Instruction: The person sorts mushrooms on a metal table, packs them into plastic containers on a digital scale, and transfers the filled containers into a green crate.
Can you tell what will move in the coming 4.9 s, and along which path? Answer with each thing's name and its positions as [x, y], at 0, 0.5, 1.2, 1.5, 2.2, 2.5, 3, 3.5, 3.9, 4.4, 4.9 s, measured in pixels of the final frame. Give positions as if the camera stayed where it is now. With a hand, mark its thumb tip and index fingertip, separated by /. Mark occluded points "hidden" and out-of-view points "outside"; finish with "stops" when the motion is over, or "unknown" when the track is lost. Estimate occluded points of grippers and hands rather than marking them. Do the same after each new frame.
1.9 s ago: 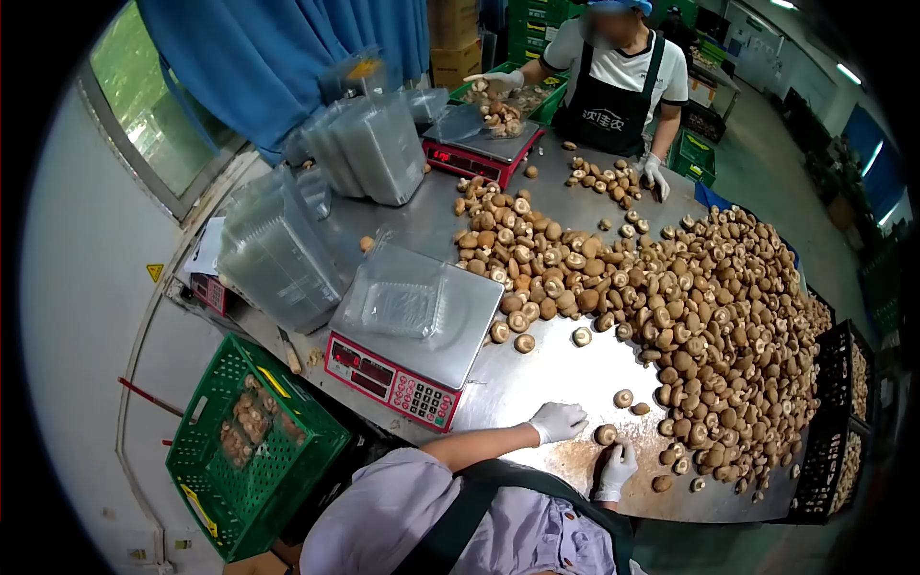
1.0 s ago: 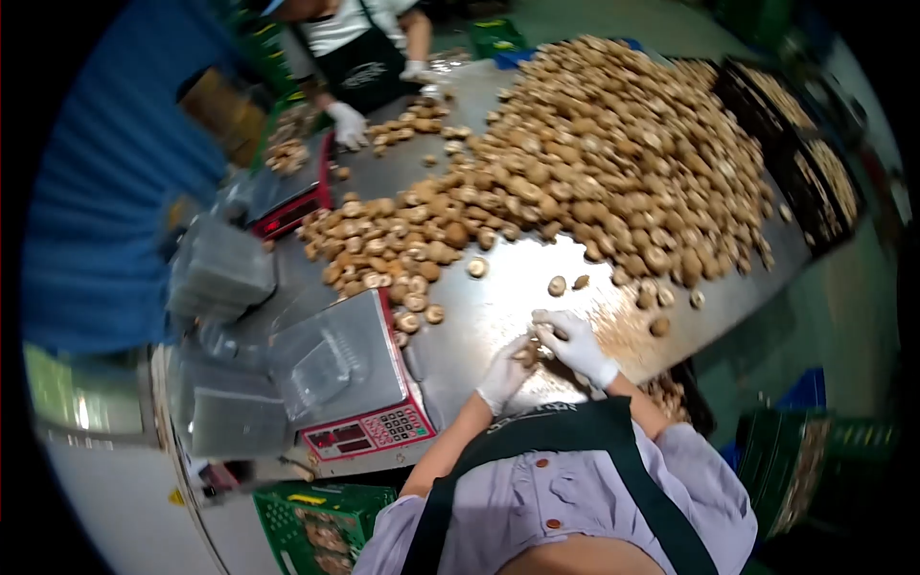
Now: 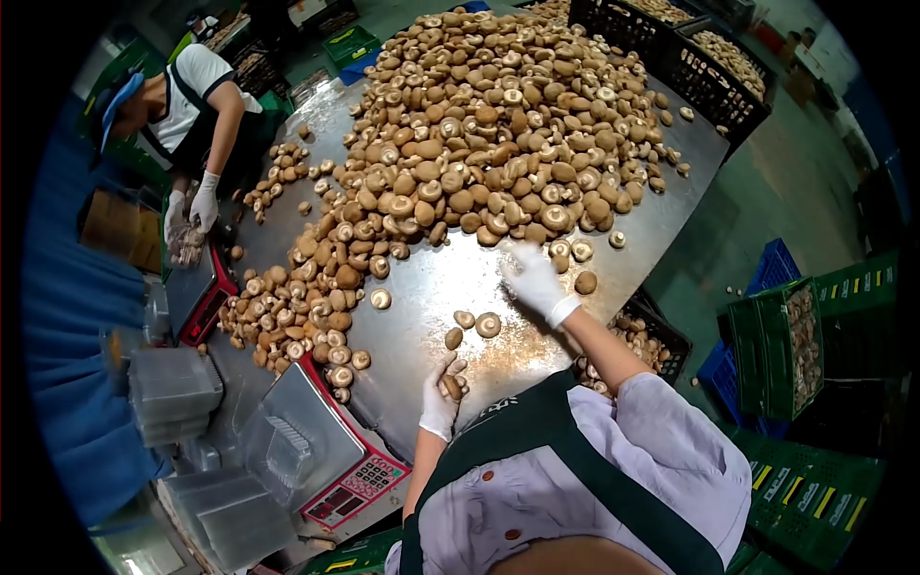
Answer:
handful of brown mushrooms: [453, 385] [466, 383] [469, 376] [468, 370] [466, 383] [456, 375] [435, 374] [441, 378] [445, 379] [434, 390] [421, 391]
left hand: [440, 362]/[453, 355] [457, 361]/[473, 355] [455, 360]/[471, 347] [450, 356]/[464, 339] [443, 361]/[468, 349] [428, 358]/[453, 345] [400, 365]/[428, 355] [407, 361]/[439, 365] [415, 359]/[446, 353] [400, 374]/[432, 351] [394, 376]/[423, 365]
right hand: [506, 264]/[502, 250] [488, 317]/[482, 293] [502, 218]/[509, 196] [482, 309]/[486, 293] [444, 287]/[434, 274] [395, 286]/[382, 265] [409, 232]/[407, 217] [454, 275]/[436, 252] [442, 303]/[437, 296] [416, 322]/[399, 300] [393, 340]/[388, 330]

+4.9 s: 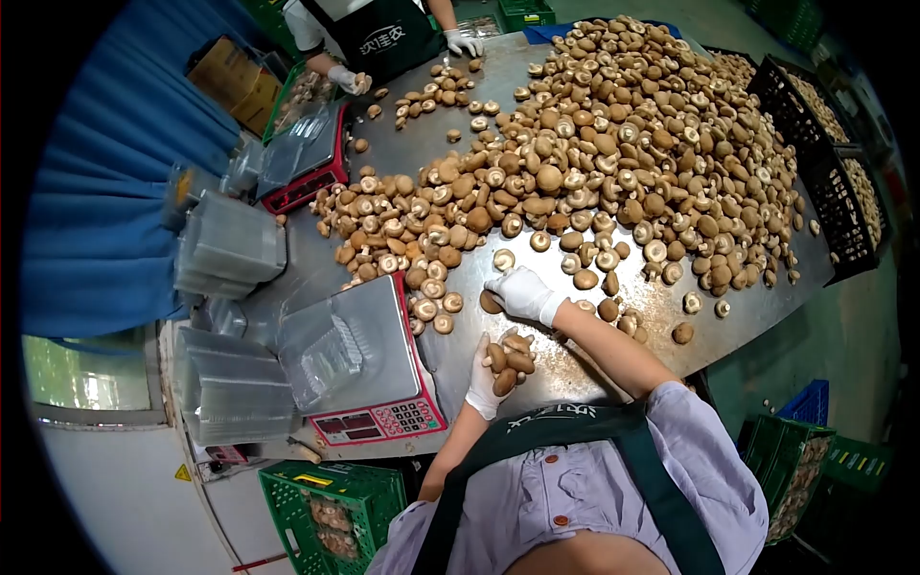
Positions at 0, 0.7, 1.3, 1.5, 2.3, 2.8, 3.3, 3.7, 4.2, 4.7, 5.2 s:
handful of brown mushrooms: [509, 361] [509, 361] [319, 344] [322, 356] [321, 367] stops
handful of brown mushrooms: hidden hidden hidden hidden hidden hidden [534, 308] [508, 332] [509, 333] [502, 324] [506, 310]
left hand: [485, 334]/[518, 337] [490, 334]/[524, 341] [322, 357]/[311, 345] [342, 357]/[327, 344] [556, 292]/[552, 268] [508, 305]/[498, 288] [512, 285]/[544, 280] [494, 312]/[519, 297] [493, 309]/[513, 303] [478, 312]/[503, 290] [482, 289]/[509, 278]
right hand: [497, 300]/[496, 288] [540, 314]/[533, 299] [617, 284]/[615, 273] [620, 267]/[622, 257] [592, 307]/[592, 291] [545, 281]/[549, 247] [534, 304]/[533, 279] [550, 244]/[547, 235] [534, 218]/[531, 199] [544, 191]/[541, 172] [521, 280]/[517, 247]

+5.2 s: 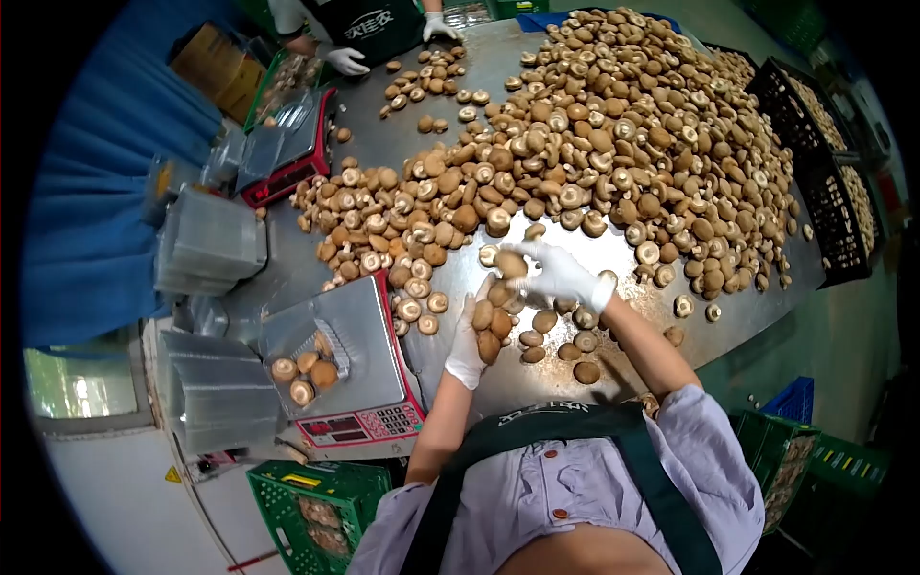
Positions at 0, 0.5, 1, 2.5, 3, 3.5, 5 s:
clear plastic clamshell container: [302, 365] [302, 365] [302, 365] [302, 365] [302, 365] [302, 365] [284, 385]
handful of brown mushrooms: [493, 313] [469, 342] [306, 364] [304, 372] [304, 372] [304, 372] hidden
small bunch of brown mushrooms: hidden hidden hidden [557, 267] [530, 288] [560, 278] [308, 350]
left hand: [469, 293]/[497, 280] [455, 328]/[472, 310] [314, 369]/[298, 353] [477, 331]/[467, 313] [494, 338]/[473, 315] [465, 272]/[451, 252] [292, 438]/[287, 428]
right hand: [510, 285]/[506, 249] [545, 294]/[535, 280] [566, 288]/[564, 282] [554, 244]/[545, 253] [520, 286]/[517, 270] [554, 252]/[539, 262] [300, 377]/[279, 342]

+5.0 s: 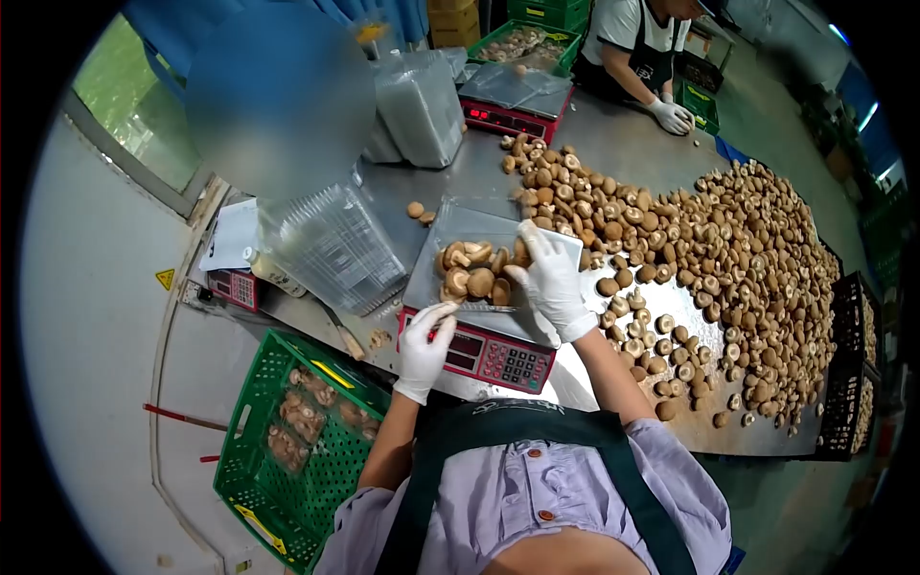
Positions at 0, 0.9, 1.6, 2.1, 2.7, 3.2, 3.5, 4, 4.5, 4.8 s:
small bunch of brown mushrooms: [517, 256] [503, 263] [508, 270] [517, 277] stops
brown shiitake mushroom: hidden hidden hidden hidden hidden hidden hidden [613, 231] [534, 241] [551, 223]
left hand: [450, 319]/[452, 307] [424, 252]/[410, 235] [447, 270]/[466, 247] [422, 211]/[420, 204] [412, 236]/[416, 221] [441, 278]/[425, 250] [500, 302]/[489, 259] [495, 305]/[490, 278] [494, 300]/[485, 280] [495, 300]/[489, 266]
right hand: [510, 270]/[523, 228] [561, 256]/[560, 243] [514, 289]/[509, 258] [544, 220]/[543, 208] [560, 228]/[543, 222] [602, 285]/[600, 277] [624, 250]/[629, 242] [611, 228]/[605, 223] [540, 242]/[534, 228] [548, 236]/[555, 212]

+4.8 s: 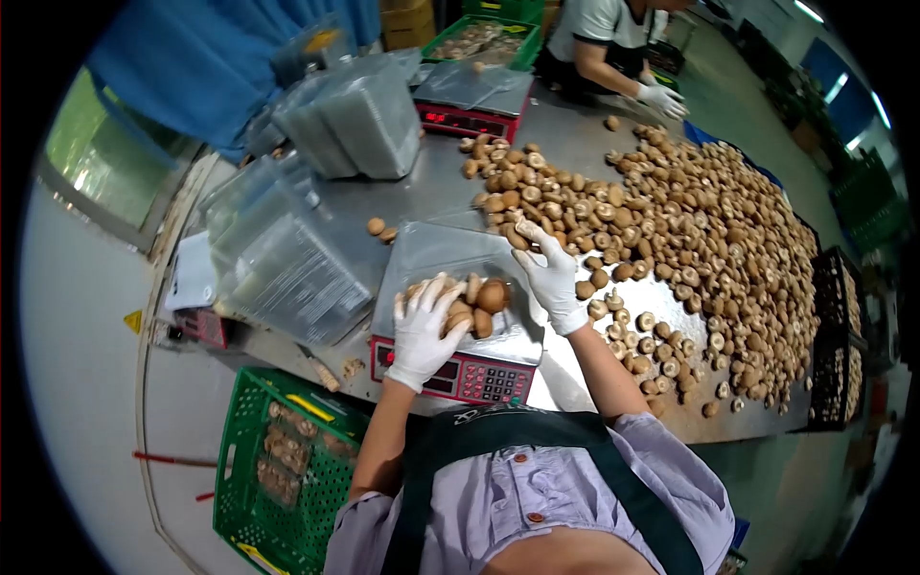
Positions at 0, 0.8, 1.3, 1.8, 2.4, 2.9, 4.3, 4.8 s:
pale-stemmed shiitake mushrooms: hidden [641, 231] [575, 262] [479, 290] [727, 370] [703, 484] hidden hidden
brown shiitake mushroom: hidden hidden hidden hidden hidden hidden [749, 378] [738, 347]
left hand: [467, 325]/[457, 289] [472, 323]/[460, 296] [469, 333]/[455, 287] [467, 337]/[440, 289] [474, 319]/[470, 282] [486, 301]/[487, 267] [618, 343]/[625, 315] [601, 330]/[604, 301]
right hand: [517, 252]/[523, 225] [629, 233]/[644, 232] [583, 267]/[576, 250] [494, 301]/[485, 289] [721, 370]/[732, 368] [698, 486]/[706, 487] [740, 384]/[757, 376] [739, 355]/[747, 340]

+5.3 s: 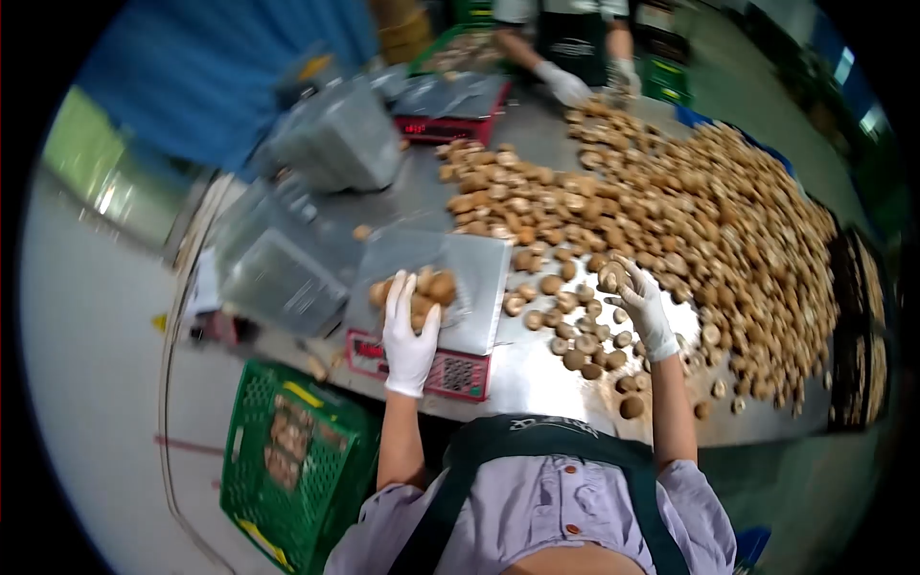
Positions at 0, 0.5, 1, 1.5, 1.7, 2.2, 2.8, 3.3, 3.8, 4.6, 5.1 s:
clear plastic clamshell container: [417, 295] [417, 295] [423, 295] [417, 296] [433, 293] [434, 304] [404, 397] [297, 421] [332, 468] [338, 455] [327, 463]
brown shiitake mushroom: [614, 276] [415, 296] [414, 295] hidden hidden hidden hidden hidden hidden hidden hidden
left hand: [432, 309]/[413, 278] [339, 329]/[318, 314] [344, 253]/[351, 246] [367, 321]/[357, 294] [374, 332]/[378, 330] [381, 355]/[374, 346] [338, 410]/[312, 379] [265, 445]/[272, 438] [295, 475]/[310, 475] [318, 464]/[317, 435] [315, 471]/[309, 455]
right hand: [618, 287]/[615, 259] [416, 307]/[405, 283] [491, 253]/[490, 240] [478, 293]/[484, 283] [465, 312]/[470, 311] [467, 328]/[468, 324] [406, 361]/[404, 356] [351, 441]/[354, 433] [374, 418]/[376, 418] [392, 413]/[395, 410] [392, 415]/[396, 411]

